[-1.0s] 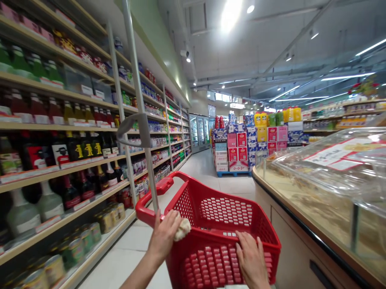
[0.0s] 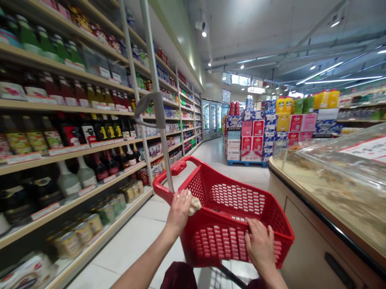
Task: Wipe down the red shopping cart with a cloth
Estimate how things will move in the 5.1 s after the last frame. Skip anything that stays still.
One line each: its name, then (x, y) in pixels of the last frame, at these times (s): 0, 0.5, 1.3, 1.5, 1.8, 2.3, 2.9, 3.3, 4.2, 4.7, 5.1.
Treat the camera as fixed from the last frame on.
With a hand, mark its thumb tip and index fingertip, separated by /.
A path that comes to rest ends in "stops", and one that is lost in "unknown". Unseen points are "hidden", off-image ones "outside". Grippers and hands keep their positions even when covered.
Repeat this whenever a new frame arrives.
white cloth: (194, 206) (214, 215) (199, 202) (209, 206) (206, 202) (203, 206) (244, 208) (239, 209) (252, 207) (289, 215) (282, 213)
red shopping cart: (224, 215) (224, 217) (222, 215) (216, 213) (216, 213) (211, 208) (216, 204) (215, 203) (218, 202) stops
left hand: (186, 205)/(193, 196) (202, 211)/(208, 202) (190, 204)/(196, 195) (203, 209)/(206, 196) (203, 214)/(201, 191) (189, 206)/(195, 198) (197, 203)/(202, 196) (197, 201)/(202, 194) (201, 201)/(205, 194) (201, 199)/(205, 192) (203, 198)/(206, 190)
right hand: (249, 233)/(246, 220) (249, 233)/(245, 220) (240, 229)/(238, 215) (210, 218)/(209, 204) (205, 204)/(212, 191) (215, 215)/(204, 203) (249, 208)/(245, 200) (239, 216)/(234, 203) (266, 223)/(253, 206) (285, 228)/(275, 209) (282, 225)/(273, 208)

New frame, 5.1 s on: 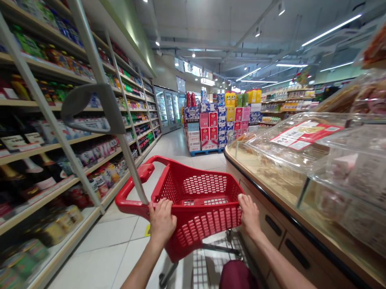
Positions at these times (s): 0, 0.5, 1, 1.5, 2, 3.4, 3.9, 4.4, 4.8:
white cloth: (241, 198) (211, 200) (225, 197) (212, 199) (230, 197) (209, 199) (224, 197) (219, 198) (210, 199)
left hand: (170, 213)/(173, 202) (170, 217)/(175, 201) (174, 218)/(178, 201) (174, 220)/(178, 202) (175, 219)/(179, 201) (175, 219)/(180, 202) (175, 220)/(180, 202) stops
right hand: (242, 208)/(235, 196) (226, 212)/(213, 200) (228, 210)/(219, 197) (219, 211)/(210, 198) (233, 207)/(224, 195) (221, 212)/(209, 199) (226, 209)/(218, 195) (221, 212)/(213, 196) (213, 214)/(204, 199)

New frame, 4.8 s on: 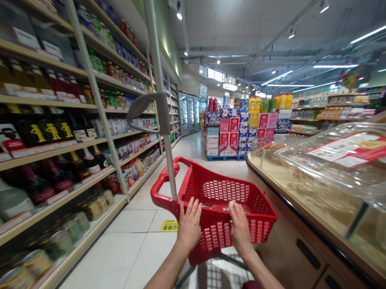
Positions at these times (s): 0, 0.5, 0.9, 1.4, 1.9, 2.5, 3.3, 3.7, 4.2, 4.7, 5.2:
white cloth: (232, 206) (159, 137) (161, 153) (162, 160) (178, 223) (187, 215) (216, 225) (231, 234) (239, 217) (247, 209) (259, 230)
red shopping cart: (215, 211) (215, 210) (213, 212) (212, 212) (213, 215) (214, 213) (214, 210) (214, 208) (213, 207) stops
left hand: (198, 222)/(202, 204) (160, 211)/(169, 194) (161, 213)/(171, 195) (161, 214)/(171, 196) (161, 214)/(171, 196) (160, 212)/(171, 195) (196, 223)/(203, 206) (208, 222)/(212, 206) (219, 225)/(223, 208) (224, 225)/(228, 210) (232, 231)/(232, 211)
right hand: (235, 221)/(227, 204) (167, 158)/(155, 148) (174, 173)/(160, 166) (175, 176)/(161, 169) (186, 236)/(176, 228) (191, 231)/(183, 223) (221, 235)/(212, 225) (235, 241)/(226, 230) (244, 234)/(237, 222) (255, 230)/(247, 218) (264, 238)/(255, 226)

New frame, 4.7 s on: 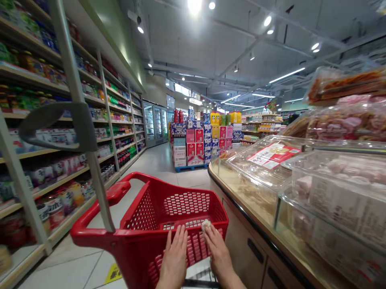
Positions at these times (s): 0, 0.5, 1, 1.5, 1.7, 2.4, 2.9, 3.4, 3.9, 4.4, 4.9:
white cloth: (206, 226) (219, 246) (222, 229) (205, 230) (197, 244) (182, 251) (165, 231) (153, 245) (120, 274) (102, 241) (84, 190)
red shopping cart: (169, 230) (169, 232) (168, 232) (167, 233) (169, 232) (169, 235) (167, 234) (167, 238) (166, 241) (166, 239) (162, 238)
left hand: (183, 253)/(187, 232) (191, 258)/(192, 232) (190, 258)/(192, 233) (177, 258)/(180, 231) (173, 259)/(176, 234) (152, 261)/(158, 233) (139, 263)/(148, 234) (125, 268)/(135, 239) (80, 272)/(97, 236) (76, 263)/(96, 227) (74, 267)/(97, 228)
right hand: (214, 248)/(205, 237) (223, 254)/(214, 243) (230, 249)/(222, 233) (212, 253)/(203, 240) (206, 259)/(195, 247) (188, 262)/(175, 253) (174, 258)/(162, 247) (158, 264)/(146, 257) (129, 279)/(112, 275) (111, 269)/(95, 261) (99, 210)/(78, 206)

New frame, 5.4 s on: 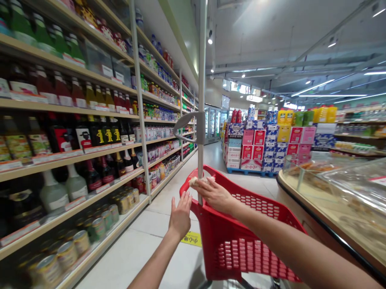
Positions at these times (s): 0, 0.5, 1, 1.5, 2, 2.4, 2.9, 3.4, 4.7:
white cloth: (195, 182) (196, 159) (196, 153) (196, 179) (197, 177) (199, 190) (249, 217) (254, 221) (298, 238)
left hand: (183, 216)/(191, 196) (183, 216)/(192, 195) (183, 216)/(192, 196) (184, 217)/(191, 196) (185, 217)/(191, 196) (185, 216)/(191, 196) (208, 223)/(214, 205) (227, 231)/(229, 214) (232, 242)/(238, 220)
right hand: (203, 190)/(193, 185) (206, 177)/(193, 170) (206, 175)/(195, 168) (204, 189)/(194, 183) (205, 188)/(194, 182) (206, 203)/(197, 195) (250, 232)/(239, 213) (269, 240)/(256, 222) (297, 259)/(288, 238)

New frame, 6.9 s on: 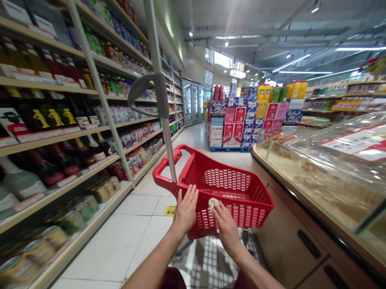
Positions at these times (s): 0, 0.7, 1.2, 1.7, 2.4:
white cloth: (213, 204) (195, 212) (175, 187) (174, 187) (172, 168)
left hand: (191, 207)/(197, 190) (168, 202)/(174, 184) (159, 199)/(166, 179) (155, 199)/(162, 179) (155, 200)/(162, 179)
right hand: (219, 219)/(212, 209) (200, 216)/(191, 207) (183, 208)/(175, 198) (178, 199)/(167, 192) (171, 178)/(161, 175)

